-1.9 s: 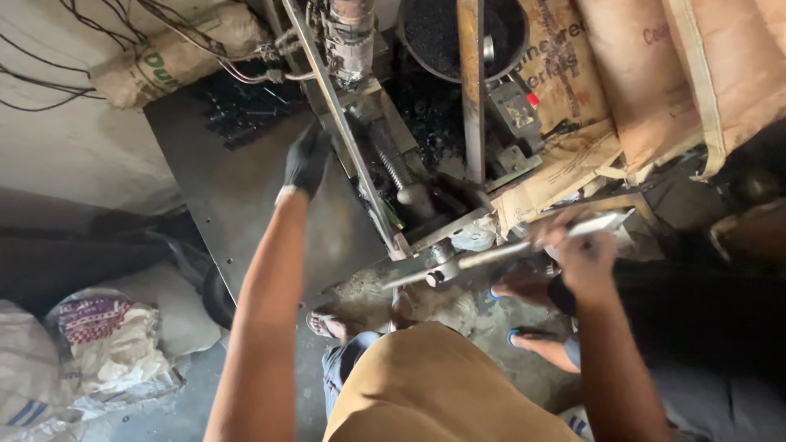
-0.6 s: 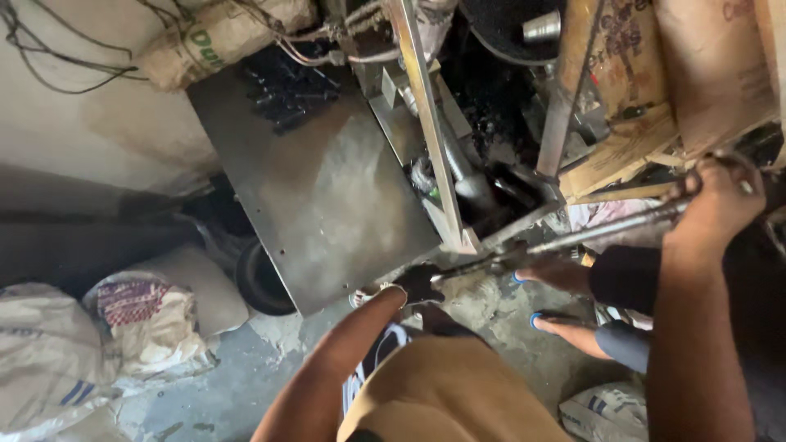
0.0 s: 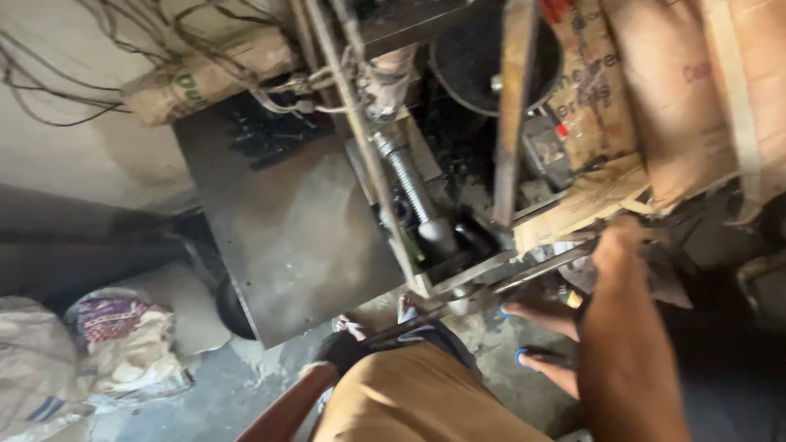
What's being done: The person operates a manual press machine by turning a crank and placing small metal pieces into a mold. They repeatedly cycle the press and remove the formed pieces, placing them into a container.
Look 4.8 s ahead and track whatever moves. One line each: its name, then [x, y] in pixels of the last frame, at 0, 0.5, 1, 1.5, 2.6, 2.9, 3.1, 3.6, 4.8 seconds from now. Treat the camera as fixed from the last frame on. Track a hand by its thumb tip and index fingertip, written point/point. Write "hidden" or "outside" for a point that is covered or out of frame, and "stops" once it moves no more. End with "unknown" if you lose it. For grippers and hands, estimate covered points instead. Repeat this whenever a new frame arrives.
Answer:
long steel crank bar: [485, 292] [472, 297] [480, 303] [476, 300] [481, 308] [482, 310] [480, 312] [480, 313] [489, 310]
switch lever with red band: [564, 135] [564, 135] [564, 135] [544, 143] [547, 138] [546, 137] [546, 136] [553, 138] [589, 134]
left hand: [369, 350]/[357, 356] [299, 281]/[304, 267] [415, 341]/[408, 337] [414, 347]/[408, 350] [433, 344]/[419, 350] [430, 348]/[417, 354] [431, 349]/[419, 355] [432, 346]/[421, 352] [433, 341]/[423, 348]
right hand: [618, 217]/[614, 214] [603, 204]/[587, 204] [607, 204]/[606, 198] [549, 158]/[549, 141] [545, 137]/[542, 132] [544, 137]/[542, 131] [546, 136]/[542, 130] [551, 133]/[545, 129] [602, 121]/[592, 108]

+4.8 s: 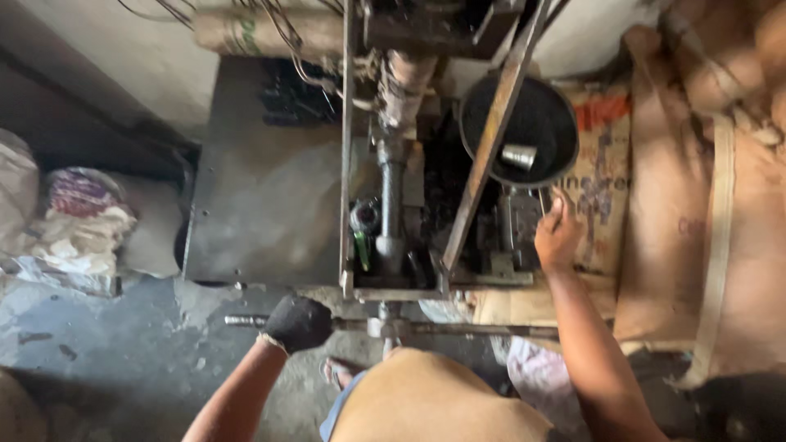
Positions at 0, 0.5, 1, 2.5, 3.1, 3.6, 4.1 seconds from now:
long steel crank bar: [395, 328] [388, 305] [388, 305] [386, 331] [390, 325] [390, 325] [384, 328]
switch lever with red band: [548, 206] [537, 221] [541, 220] [540, 240] [545, 231] stops
left hand: [330, 324]/[319, 327] [325, 314]/[313, 311] [327, 307]/[317, 306] [325, 334]/[315, 330] [327, 327]/[316, 326] [325, 327]/[317, 326] [327, 321]/[319, 319]
right hand: [560, 198]/[557, 185] [527, 238]/[533, 236] [530, 251]/[540, 232] [532, 271]/[545, 252] [537, 10]/outside [585, 38]/[609, 28] [558, 164]/[551, 167]

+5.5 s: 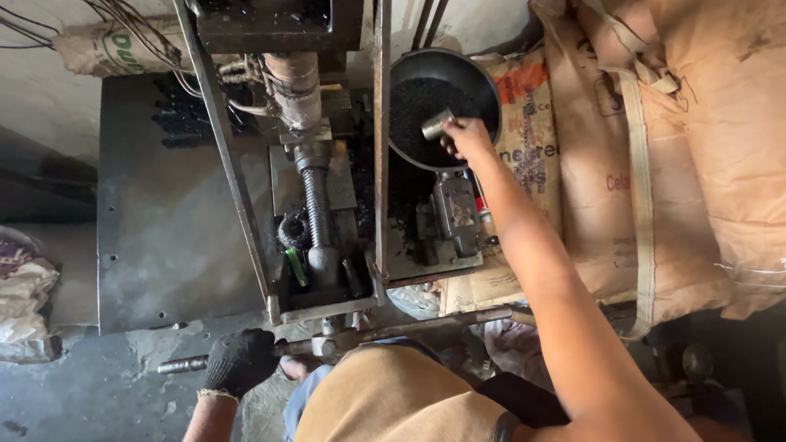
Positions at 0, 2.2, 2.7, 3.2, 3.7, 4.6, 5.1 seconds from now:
long steel crank bar: [344, 340] [354, 319] [357, 309] [356, 323] [350, 324] [355, 317] [367, 315]
small steel cup: [437, 125] outside [457, 127] stops
switch lever with red band: [484, 212] [484, 212] [482, 175] [477, 180] [487, 183] [496, 179] [509, 195]
left hand: [276, 351]/[268, 353] [264, 348]/[247, 341] [254, 338]/[243, 332] [253, 338]/[242, 334] [252, 344]/[245, 339] [255, 340]/[249, 337] [253, 342]/[246, 331]
right hand: [444, 122]/[440, 125] outside [477, 166]/[485, 163] [471, 171]/[474, 169] [485, 170]/[489, 167] [491, 167]/[496, 166] [509, 216]/[516, 207]

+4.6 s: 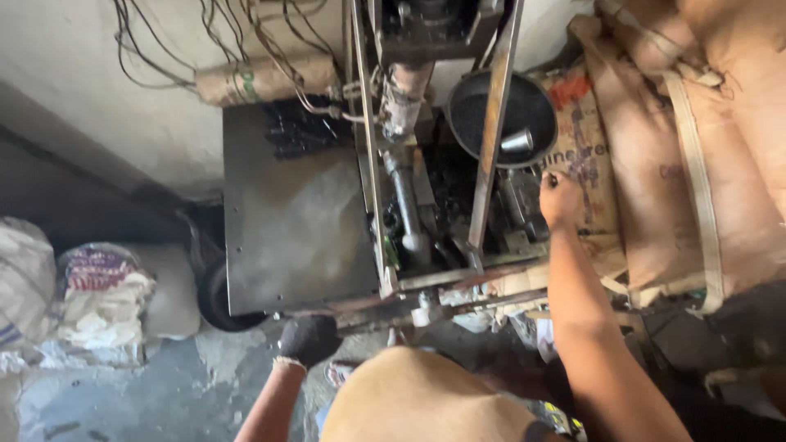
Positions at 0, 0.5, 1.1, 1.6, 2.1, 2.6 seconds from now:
long steel crank bar: [427, 314] [438, 311] [445, 319] [447, 322] [428, 312] [450, 315]
switch lever with red band: [550, 183] [557, 202] [553, 196] [553, 196] [553, 196] hidden
right hand: [544, 174]/[547, 174] [558, 220]/[562, 213] [445, 143]/[442, 141] [532, 69]/[529, 70] [547, 27]/[553, 10] [636, 258]/[616, 270]

